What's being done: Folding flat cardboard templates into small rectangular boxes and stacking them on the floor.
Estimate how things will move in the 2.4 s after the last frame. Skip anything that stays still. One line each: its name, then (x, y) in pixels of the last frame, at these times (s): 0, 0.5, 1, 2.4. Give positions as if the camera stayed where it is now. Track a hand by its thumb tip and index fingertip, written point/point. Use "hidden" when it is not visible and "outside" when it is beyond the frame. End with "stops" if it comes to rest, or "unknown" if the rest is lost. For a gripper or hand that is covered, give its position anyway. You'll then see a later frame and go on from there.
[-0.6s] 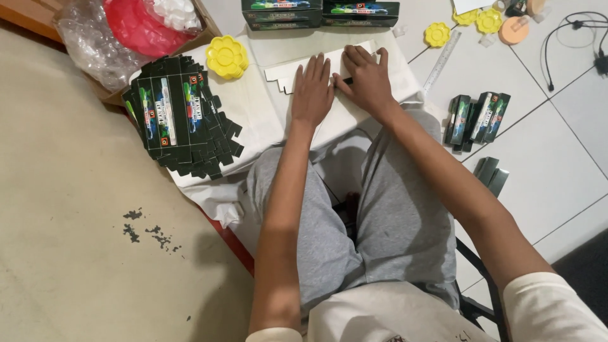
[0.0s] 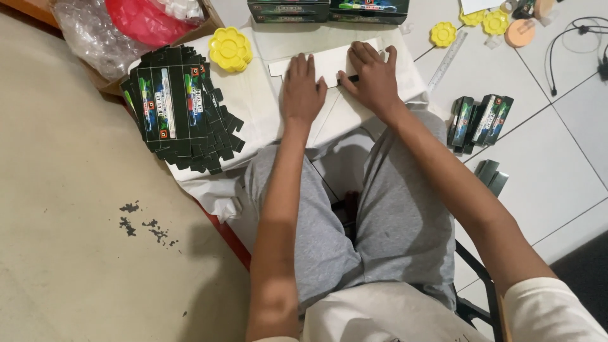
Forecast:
right hand: (340, 73)/(351, 51) (340, 70)/(350, 53) (325, 80)/(318, 57) (338, 73)/(346, 51)

